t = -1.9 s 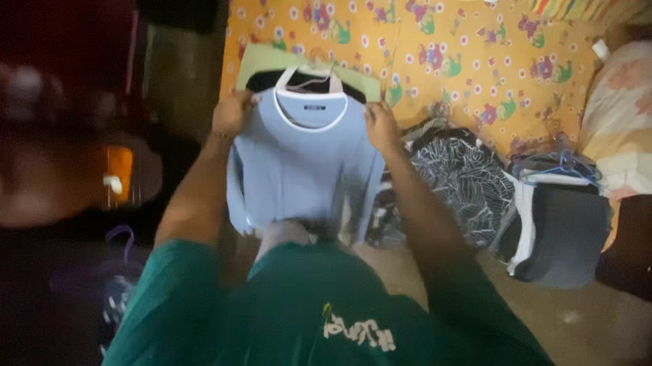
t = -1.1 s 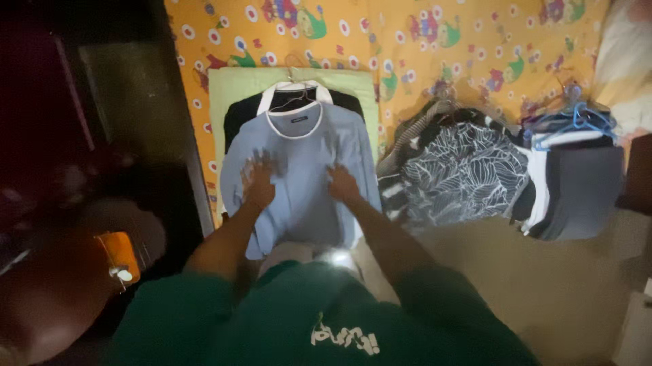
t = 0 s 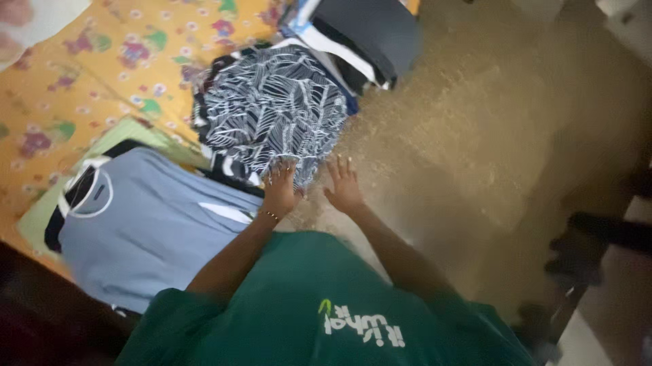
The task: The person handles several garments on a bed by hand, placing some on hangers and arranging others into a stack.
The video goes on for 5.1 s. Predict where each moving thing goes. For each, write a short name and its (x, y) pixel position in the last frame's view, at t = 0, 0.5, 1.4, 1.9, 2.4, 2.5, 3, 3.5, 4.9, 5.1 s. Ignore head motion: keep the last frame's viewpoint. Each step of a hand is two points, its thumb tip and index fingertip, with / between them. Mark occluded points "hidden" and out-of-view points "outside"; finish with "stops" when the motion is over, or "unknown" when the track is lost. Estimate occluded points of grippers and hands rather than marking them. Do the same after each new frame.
left hand: (302, 189)/(292, 160) (362, 154)/(360, 122) (446, 10)/outside outside outside outside outside outside outside outside
right hand: (324, 189)/(328, 160) (373, 173)/(378, 145) outside outside outside outside outside outside outside outside

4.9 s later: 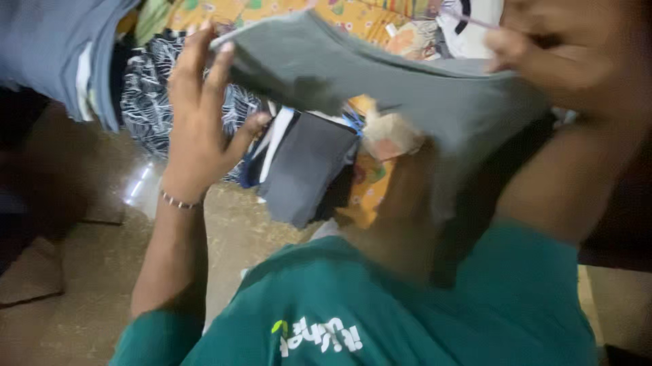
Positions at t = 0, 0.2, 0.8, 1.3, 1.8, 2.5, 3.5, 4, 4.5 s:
grey shirt on pink hanger: (392, 91) (251, 134) (8, 238) outside outside outside outside outside outside
left hand: (264, 114)/(220, 52) (104, 144)/(41, 115) outside outside outside outside outside outside outside
right hand: (506, 44)/(510, 54) (315, 70)/(337, 77) (50, 128)/(38, 120) outside outside outside outside outside outside

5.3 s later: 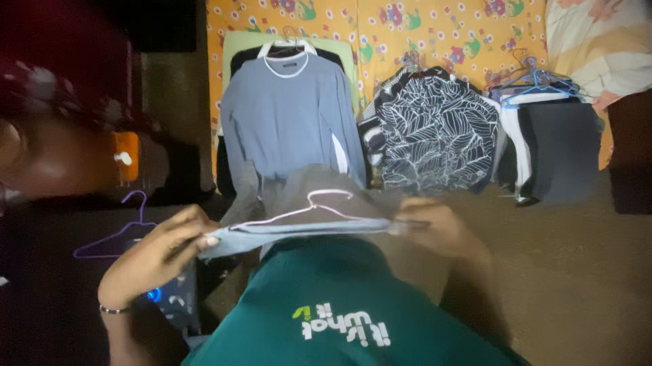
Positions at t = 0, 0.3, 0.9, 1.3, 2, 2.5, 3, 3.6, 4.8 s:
grey shirt on pink hanger: (301, 229) (297, 215) (292, 196) (281, 122) (286, 139) (339, 221) stops
left hand: (213, 246)/(224, 235) (205, 217)/(203, 204) (217, 180)/(217, 170) (225, 62)/(222, 62) (252, 72)/(242, 63) (283, 188)/(285, 168) (352, 227)/(352, 199) (419, 293)/(444, 271) (639, 299)/outside
right hand: (397, 233)/(392, 230) (400, 212)/(395, 208) (359, 180)/(358, 176) (335, 63)/(337, 57) (327, 81)/(329, 76) (323, 174)/(326, 161) (389, 247)/(408, 229) (413, 323)/(444, 316) outside

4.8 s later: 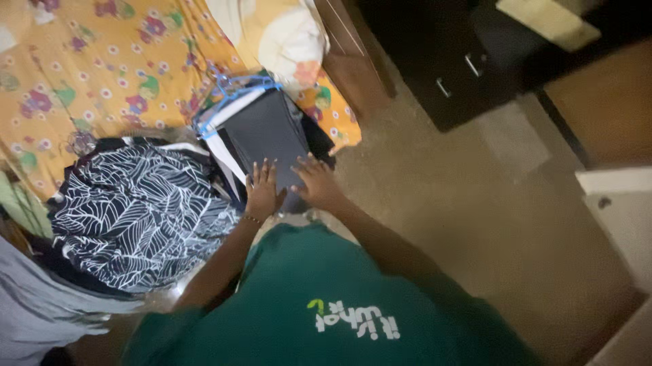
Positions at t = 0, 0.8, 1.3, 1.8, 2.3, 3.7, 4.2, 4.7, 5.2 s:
left hand: (285, 192)/(274, 161) (292, 155)/(265, 144) (342, 127)/(316, 119) (350, 146)/(325, 142) (340, 151)/(317, 143) outside outside outside outside
right hand: (294, 187)/(295, 165) outside outside outside outside (195, 227)/(176, 219) (125, 329)/(107, 323) outside outside

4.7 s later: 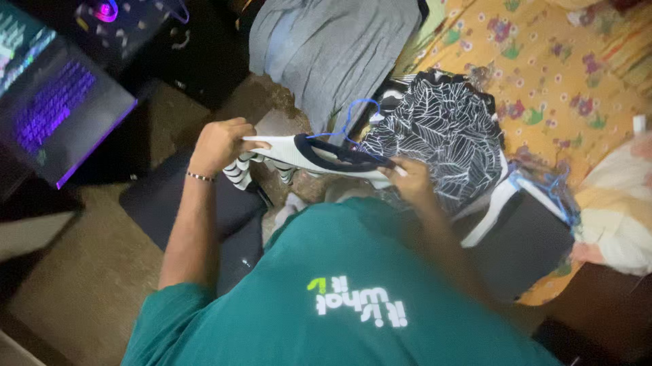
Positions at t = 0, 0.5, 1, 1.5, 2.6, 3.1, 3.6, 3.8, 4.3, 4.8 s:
black-and-white striped sweater on hanger: (306, 163) (292, 39) outside outside (305, 12) stops
left hand: (267, 150)/(250, 140) (259, 15)/(242, 2) outside outside (332, 91)/(357, 77) (309, 174)/(340, 171) (345, 244)/(381, 246) (389, 301)/(426, 304) outside/(490, 354) (526, 363)/(554, 339)
right hand: (381, 171)/(386, 163) (368, 75)/(380, 82) outside (407, 7)/(413, 9) (336, 112)/(364, 114) (302, 183)/(330, 195) (323, 239)/(350, 251) (365, 299)/(390, 309) outside outside

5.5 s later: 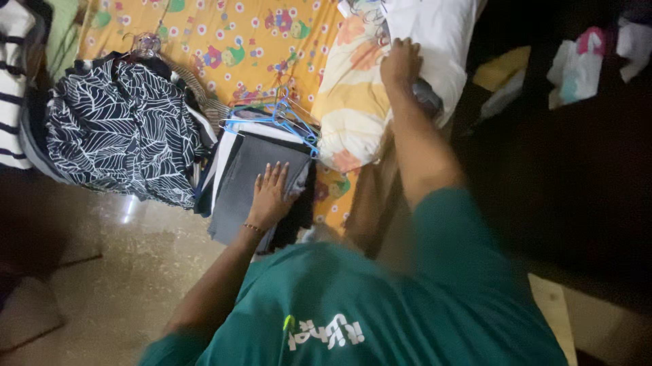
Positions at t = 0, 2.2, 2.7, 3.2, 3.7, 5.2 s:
white and beige shirt on hanger: (433, 36) (377, 176) outside outside outside outside
left hand: (295, 194)/(284, 164) (224, 257)/(222, 220) outside outside outside outside
right hand: (385, 58)/(392, 46) (284, 234)/(303, 204) outside outside outside outside

